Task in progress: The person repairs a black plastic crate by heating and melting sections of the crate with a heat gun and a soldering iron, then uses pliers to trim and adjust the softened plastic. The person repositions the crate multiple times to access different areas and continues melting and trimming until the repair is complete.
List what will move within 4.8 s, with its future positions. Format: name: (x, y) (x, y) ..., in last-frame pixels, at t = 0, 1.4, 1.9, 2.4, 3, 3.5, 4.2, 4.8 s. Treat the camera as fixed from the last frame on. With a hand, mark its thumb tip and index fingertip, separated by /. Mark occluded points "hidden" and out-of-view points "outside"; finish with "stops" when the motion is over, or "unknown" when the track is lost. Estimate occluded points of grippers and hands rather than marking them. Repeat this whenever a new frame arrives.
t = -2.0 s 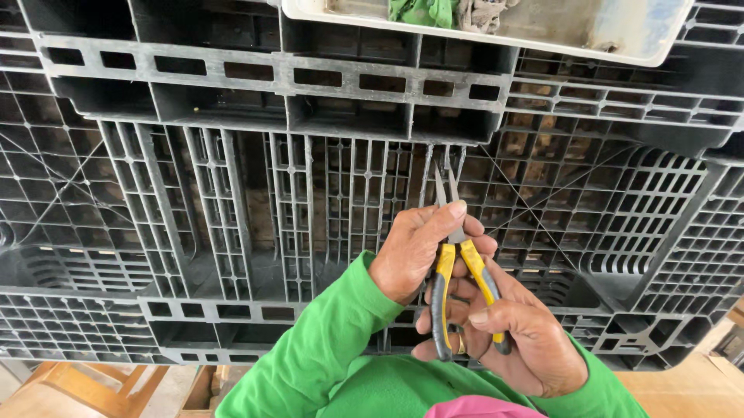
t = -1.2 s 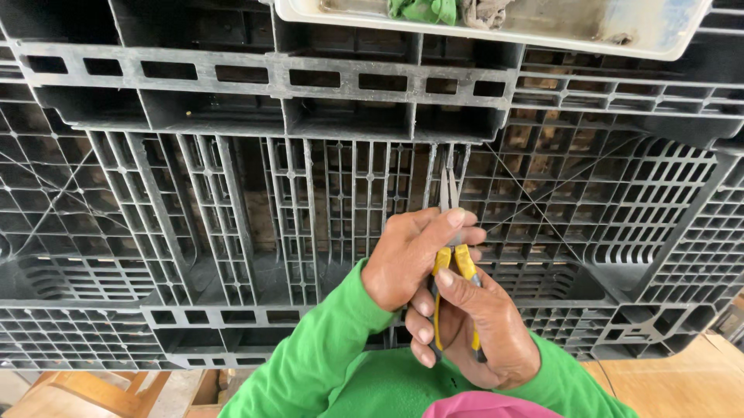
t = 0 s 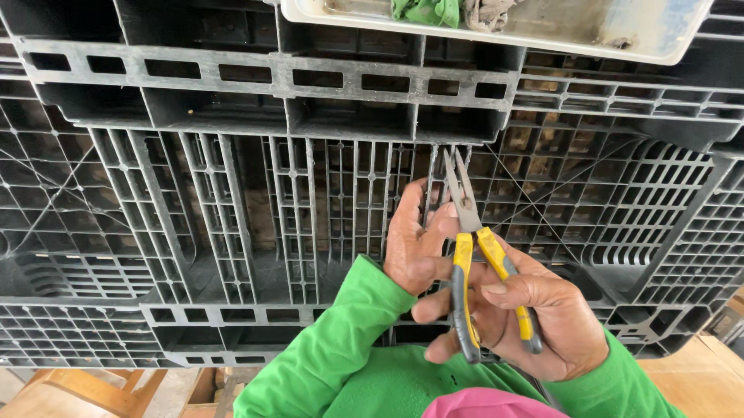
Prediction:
yellow-handled long-nose pliers: (474, 244) (477, 252) (489, 275) (477, 271) (626, 308) (710, 222) (697, 175) hidden
soldering iron with green collar: hidden hidden hidden hidden hidden outside outside (722, 223)
left hand: (454, 206)/(450, 185) (464, 211)/(468, 208) (460, 212)/(465, 204) (457, 213)/(466, 205) (472, 291)/(446, 243) (653, 302)/(662, 256) (672, 290)/(680, 240) (526, 238)/(537, 217)
right hand: (492, 285)/(442, 236) (496, 257)/(455, 242) (501, 319)/(455, 255) (493, 337)/(441, 247) (608, 328)/(627, 283) (688, 238)/(729, 210) outside unknown

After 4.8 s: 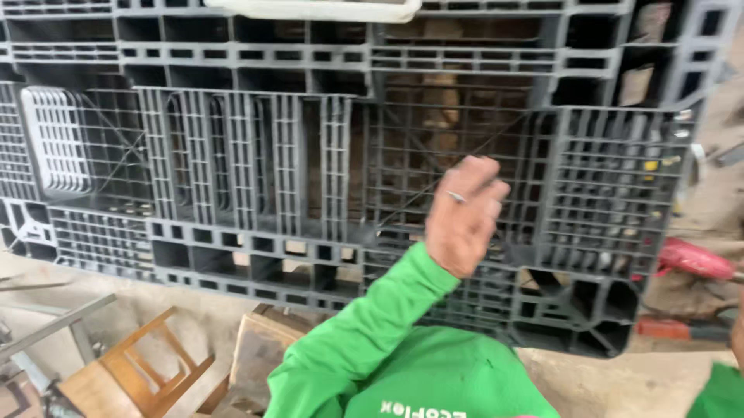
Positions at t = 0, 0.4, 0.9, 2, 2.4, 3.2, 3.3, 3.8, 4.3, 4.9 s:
soldering iron with green collar: (704, 219) (623, 319) (440, 243) (412, 224) (411, 221) (411, 223) (411, 223) (418, 225) (470, 220) (540, 188)
left hand: (491, 212)/(501, 190) (383, 171)/(380, 151) (384, 144)/(395, 145) (386, 139)/(397, 139) (389, 139)/(399, 140) (389, 141)/(399, 141) (389, 140)/(399, 141) (391, 140)/(401, 142) (395, 140)/(401, 144) (395, 131)/(403, 138)

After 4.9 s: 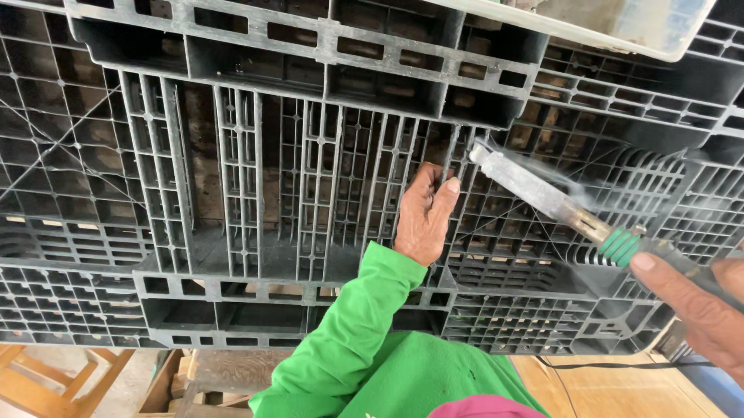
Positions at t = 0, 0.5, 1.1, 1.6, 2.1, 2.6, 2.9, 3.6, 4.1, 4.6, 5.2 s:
soldering iron with green collar: (594, 229) (604, 225) (638, 228) (608, 209) (623, 199) (637, 194) (640, 191) (637, 199) (632, 202) (573, 276) (540, 256)
left hand: (456, 181)/(457, 185) (453, 182)/(455, 186) (447, 183)/(449, 189) (446, 185)/(450, 190) (447, 187)/(452, 190) (448, 187)/(452, 192) (447, 187)/(451, 191) (447, 187)/(451, 191) (445, 187)/(449, 191) (441, 188)/(445, 194) (432, 181)/(449, 186)
right hand: (670, 327)/(639, 289) (678, 262)/(643, 283) (694, 275)/(669, 289) (666, 236)/(657, 258) (683, 236)/(675, 259) (688, 227)/(677, 263) (692, 226)/(679, 272) (695, 231)/(678, 281) (674, 235)/(673, 267) (614, 346)/(591, 310) (591, 305)/(568, 329)

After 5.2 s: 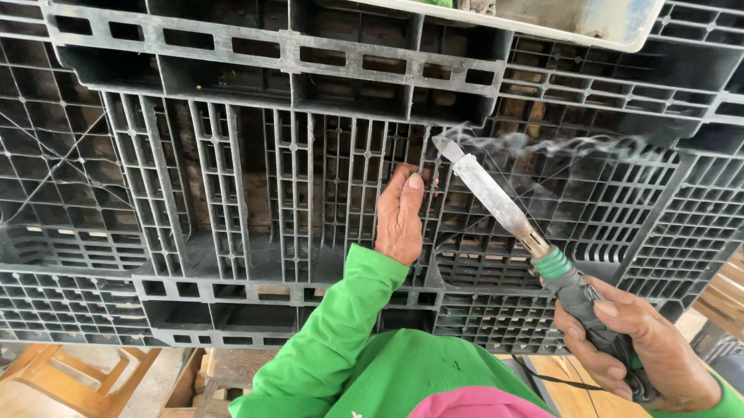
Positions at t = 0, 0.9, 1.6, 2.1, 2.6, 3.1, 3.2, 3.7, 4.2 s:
soldering iron with green collar: (538, 246) (560, 250) (599, 193) (628, 203) (635, 207) (615, 198) (607, 195) (605, 194) (633, 221)
right hand: (594, 295)/(573, 321) (596, 326)/(609, 274) (701, 269)/(661, 232) (688, 233)/(679, 240) (696, 244)/(688, 263) (681, 254)/(669, 242) (674, 274)/(662, 243) (670, 240)/(673, 262) (678, 281)/(667, 240)

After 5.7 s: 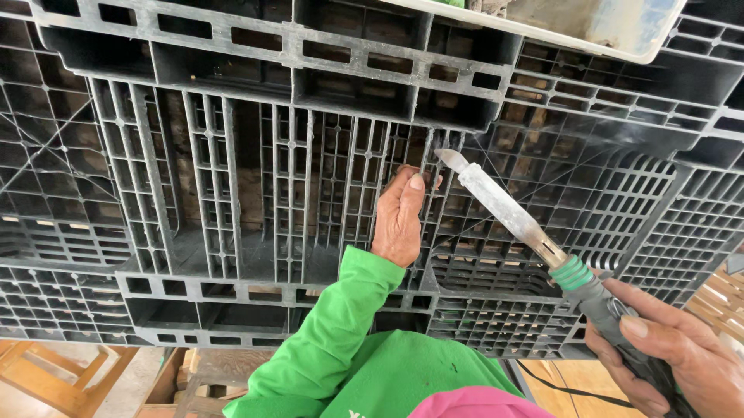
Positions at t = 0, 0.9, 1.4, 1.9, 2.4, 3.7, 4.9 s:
soldering iron with green collar: (553, 255) (581, 225) (603, 216) (645, 233) (589, 224) (545, 259) (557, 226)
left hand: (417, 177)/(439, 181) (428, 183)/(442, 199) (428, 183)/(441, 200) (427, 184)/(439, 202) (426, 183)/(439, 201) (441, 188)/(436, 152) (440, 184)/(443, 158)
right hand: (626, 316)/(606, 291) (674, 312)/(633, 267) (665, 275)/(665, 284) (692, 264)/(684, 263) (646, 273)/(657, 270) (576, 336)/(584, 286) (636, 305)/(591, 273)

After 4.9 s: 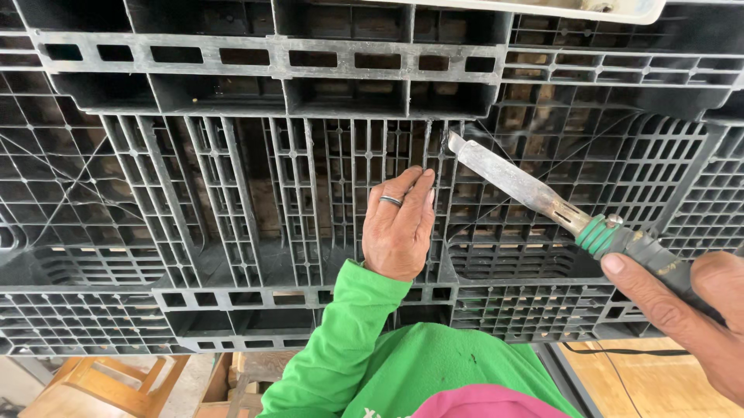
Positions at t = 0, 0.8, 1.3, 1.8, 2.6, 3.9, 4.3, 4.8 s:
soldering iron with green collar: (572, 219) (578, 240) (527, 254) (561, 230) (540, 229) (521, 215) (530, 212) (544, 208)
small grey rag: (478, 1) (478, 1) hidden hidden hidden hidden (386, 133) (344, 167)
left hand: (432, 196)/(429, 171) (422, 203)/(422, 179) (414, 41)/(430, 20) unknown
right hand: (674, 299)/(613, 269) (674, 318)/(641, 283) (520, 330)/(498, 280) (529, 304)/(518, 247) (516, 294)/(502, 245) (498, 280)/(495, 235) (504, 273)/(501, 229) (514, 269)/(513, 227)

